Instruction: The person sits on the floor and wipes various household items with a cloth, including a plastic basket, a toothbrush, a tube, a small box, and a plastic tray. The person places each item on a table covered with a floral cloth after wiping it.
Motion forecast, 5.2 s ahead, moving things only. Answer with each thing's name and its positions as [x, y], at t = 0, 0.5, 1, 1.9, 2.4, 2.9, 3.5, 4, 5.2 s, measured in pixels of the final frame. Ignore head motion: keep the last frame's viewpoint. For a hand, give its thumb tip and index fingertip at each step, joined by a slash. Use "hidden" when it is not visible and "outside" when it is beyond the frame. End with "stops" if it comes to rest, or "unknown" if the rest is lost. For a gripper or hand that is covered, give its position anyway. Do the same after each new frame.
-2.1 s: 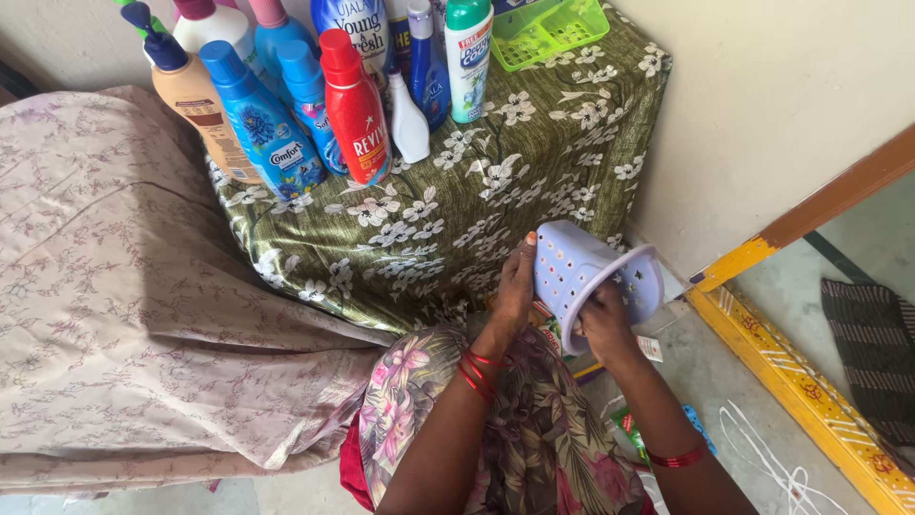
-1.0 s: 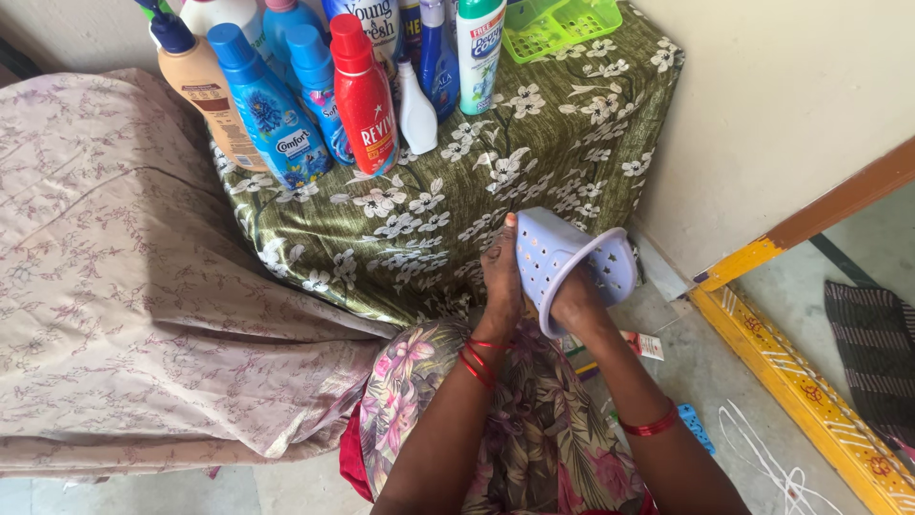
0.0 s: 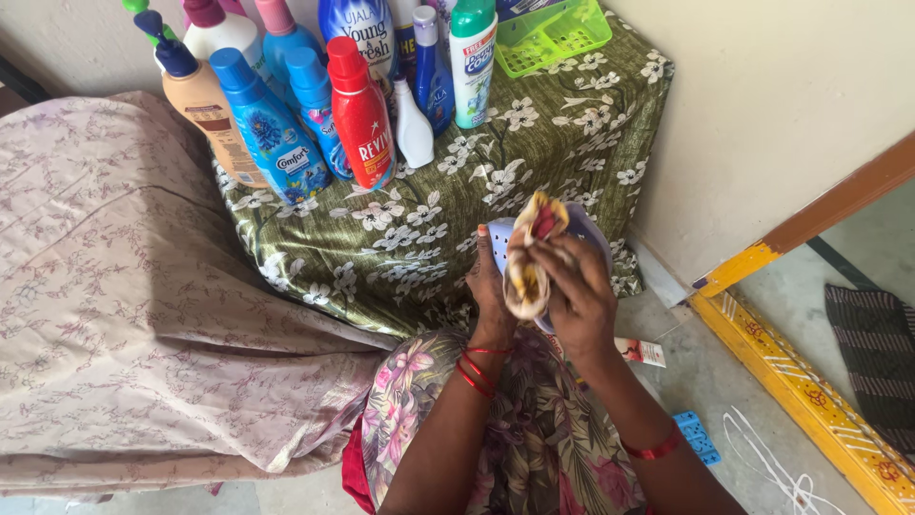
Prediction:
lavender perforated plastic basket: [550, 253] [527, 251] [578, 252] [569, 260] [571, 271] [591, 271] [576, 285] [593, 292] [551, 256]
cream cloth with red and yellow print: [530, 255] [586, 261] [628, 272] [639, 276] [593, 233] [639, 248] [592, 251] [608, 261] [606, 243]
left hand: [478, 231]/[517, 237] [463, 239]/[487, 238] [512, 240]/[507, 231] [544, 253]/[549, 249] [574, 276]/[563, 288] [606, 308]/[591, 297] [596, 305]/[583, 301] [569, 282]/[569, 289] [489, 266]/[508, 250]
right hand: [552, 269]/[534, 246] [591, 281]/[601, 235] [611, 263]/[621, 254] [634, 286]/[655, 267] [600, 232]/[604, 231] [644, 221]/[629, 230] [601, 250]/[610, 260] [607, 248]/[599, 249] [618, 238]/[601, 229]

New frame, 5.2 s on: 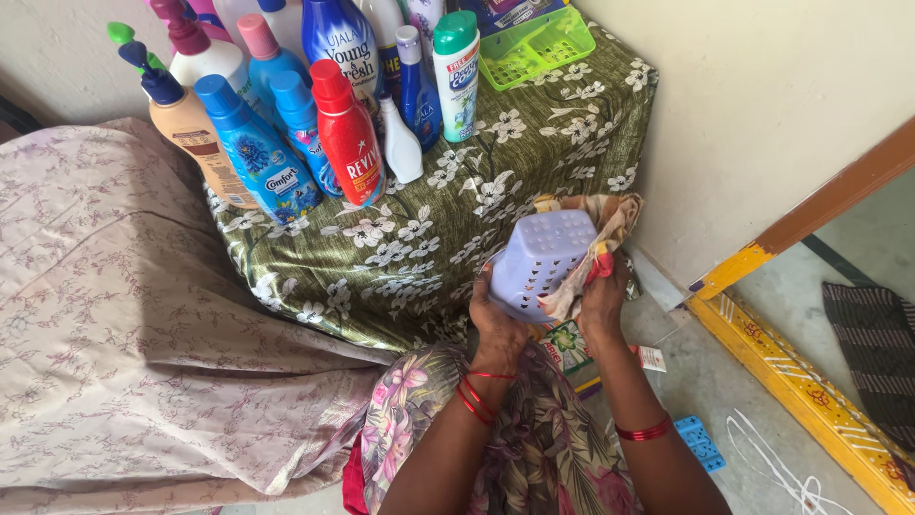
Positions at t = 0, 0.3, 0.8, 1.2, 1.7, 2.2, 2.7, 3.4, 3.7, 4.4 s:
lavender perforated plastic basket: [543, 263] [527, 252] [504, 240] [516, 244] [542, 259] [567, 278] [574, 273] [573, 243] [574, 266] [567, 280]
cream cloth with red and yellow print: [598, 249] [573, 259] [538, 280] [542, 313] [565, 258] [606, 276] [621, 277] [625, 301] [710, 241] [605, 221]
left hand: [483, 276]/[501, 258] [477, 275]/[496, 258] [456, 268]/[474, 254] [458, 255]/[480, 247] [552, 280]/[546, 294] [541, 292]/[535, 263] [515, 284]/[514, 260] [545, 281]/[519, 230] [522, 257]/[527, 239] [538, 269]/[533, 248]
right hand: [609, 244]/[592, 235] [585, 255]/[587, 247] [532, 309]/[544, 280] [566, 308]/[569, 280] [575, 260]/[586, 247] [600, 254]/[594, 241] [621, 264]/[620, 240] [660, 251]/[641, 252] [729, 233]/[722, 212] [623, 209]/[606, 213]

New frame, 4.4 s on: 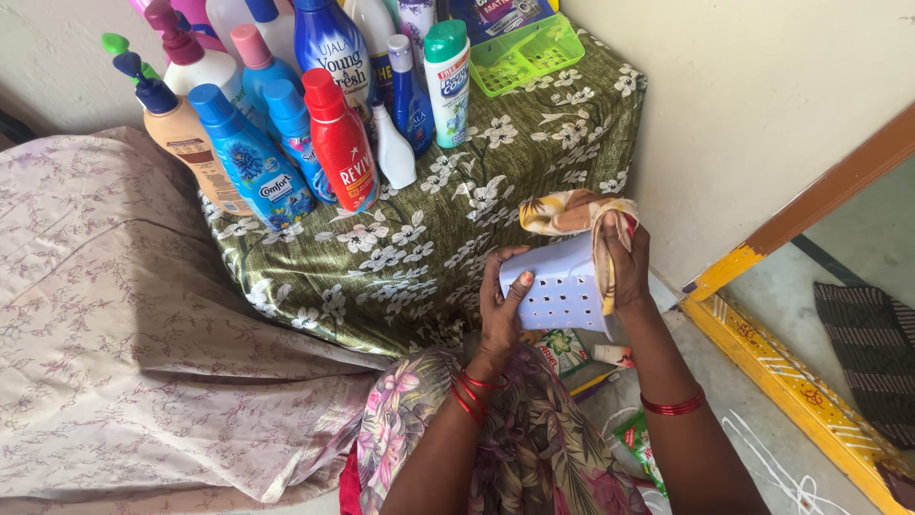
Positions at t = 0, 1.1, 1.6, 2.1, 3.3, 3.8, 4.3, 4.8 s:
lavender perforated plastic basket: [558, 285] [537, 277] [514, 283] [549, 293] [542, 295] [510, 275] [461, 227] [539, 123]
cream cloth with red and yellow print: [593, 226] [589, 241] [568, 278] [569, 316] [565, 326] [524, 297] [556, 285] [582, 185]
left hand: [529, 274]/[524, 254] [487, 263]/[497, 246] [477, 258]/[500, 243] [498, 261]/[516, 251] [496, 264]/[512, 254] [447, 256]/[473, 242] [400, 258]/[421, 229] [533, 185]/[494, 147]
right hand: [610, 215]/[594, 218] [589, 244]/[602, 213] [567, 281]/[599, 245] [561, 312]/[547, 289] [542, 304]/[525, 299] [507, 299]/[494, 287] [541, 276]/[554, 224] [575, 174]/[574, 137]

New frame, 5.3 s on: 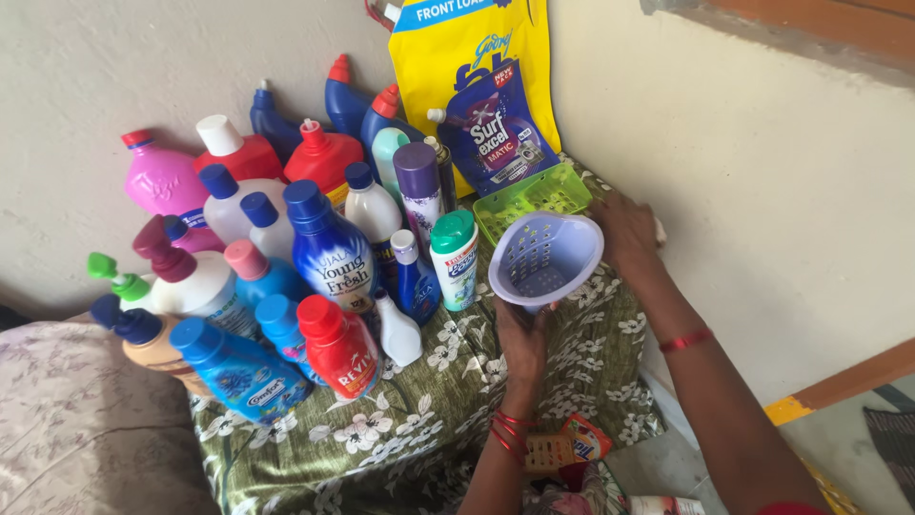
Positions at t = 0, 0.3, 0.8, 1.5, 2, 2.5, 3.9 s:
lavender perforated plastic basket: [545, 262] [536, 254] [526, 248] [489, 217] stops
cream cloth with red and yellow print: [656, 229] [618, 214] [666, 250] [551, 288] [625, 264] [593, 232] [533, 149]
lime green plastic tray: [532, 200] [533, 200] [581, 207] [585, 209] [579, 213] [548, 215] [554, 189]
purple Surf Excel detergent pouch: [495, 134] [495, 134] [495, 134] [495, 134] [495, 134] [495, 134] [492, 114]
left hand: [556, 305]/[512, 277] [549, 303]/[501, 281] [538, 294]/[492, 276] [515, 275]/[474, 261] [515, 274]/[485, 262] [535, 282]/[521, 257] [548, 279]/[518, 251]
right hand: [589, 225]/[592, 215] [568, 219]/[573, 218] [613, 236]/[612, 235] [520, 250]/[523, 226] [569, 257]/[564, 237] [563, 198]/[567, 193] [524, 110]/[529, 112]

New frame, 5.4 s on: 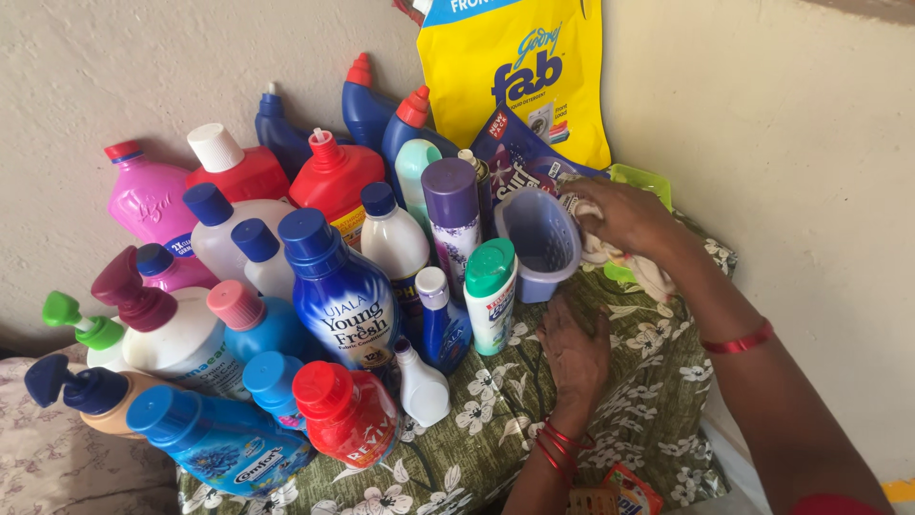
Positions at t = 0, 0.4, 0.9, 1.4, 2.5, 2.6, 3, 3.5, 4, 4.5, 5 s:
lavender perforated plastic basket: [538, 243] [549, 217] [550, 211] [533, 218] [547, 227] [549, 228] [553, 211] [544, 207] stops
cream cloth with red and yellow print: [618, 246] [662, 250] [665, 249] [600, 200] [591, 183] [590, 186] [583, 159] [598, 184] [681, 200] [729, 295] [701, 286]
lime green plastic tray: [638, 207] [638, 207] [638, 207] [638, 207] [638, 207] [638, 207] [638, 207] [638, 207] [638, 207] [627, 213] [613, 204]
purple Surf Excel detergent pouch: [523, 164] [523, 164] [523, 164] [515, 152] [518, 156] [519, 158] [535, 132] [500, 138] stops
left hand: [603, 310]/[558, 285] [597, 310]/[551, 274] [598, 307]/[556, 274] [579, 297]/[542, 276] [564, 262]/[514, 254] [566, 264]/[514, 256] [552, 261]/[509, 240] [548, 256]/[504, 240] [549, 254]/[506, 235] [586, 278]/[537, 243] [563, 254]/[548, 216]
right hand: [577, 221]/[558, 185] [565, 249]/[571, 234] [587, 249]/[570, 229] [564, 174]/[562, 167] [557, 168]/[555, 138] [558, 167]/[559, 148] [570, 127]/[569, 130] [569, 145]/[576, 133] [662, 151]/[663, 153] [631, 278]/[629, 268] [608, 265]/[619, 264]

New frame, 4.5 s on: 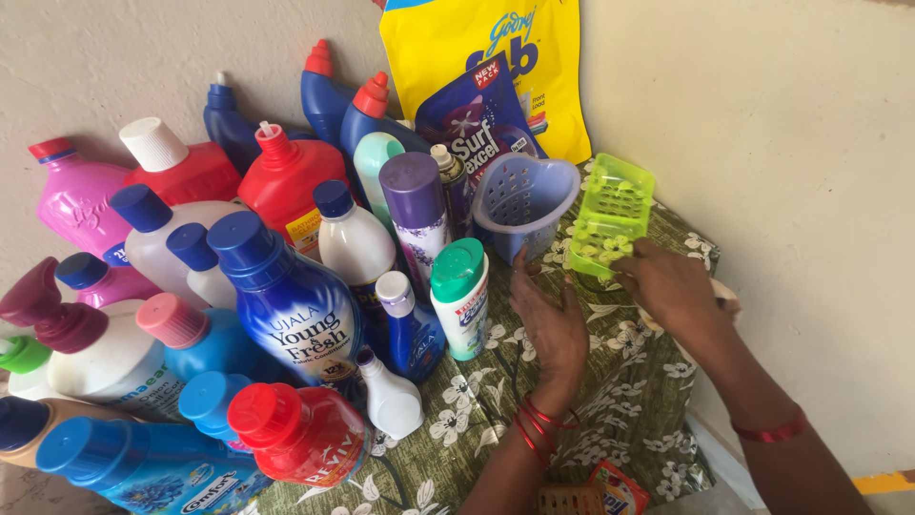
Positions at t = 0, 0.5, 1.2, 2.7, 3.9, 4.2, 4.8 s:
cream cloth with red and yellow print: [721, 299] [691, 290] [673, 317] [637, 394] [724, 363] [720, 433] outside
lime green plastic tray: [612, 216] [596, 207] [629, 230] [596, 266] [586, 293] [585, 309] [585, 309]
left hand: [571, 284]/[518, 248] [546, 258]/[530, 218] [547, 234]/[530, 220] [535, 246]/[532, 227] [548, 377]/[551, 358] [569, 396]/[575, 361] outside
right hand: [618, 282]/[616, 271] [594, 268]/[606, 267] [587, 296]/[592, 294] [566, 344]/[574, 332] [622, 330]/[617, 319] [653, 369]/[649, 354] outside

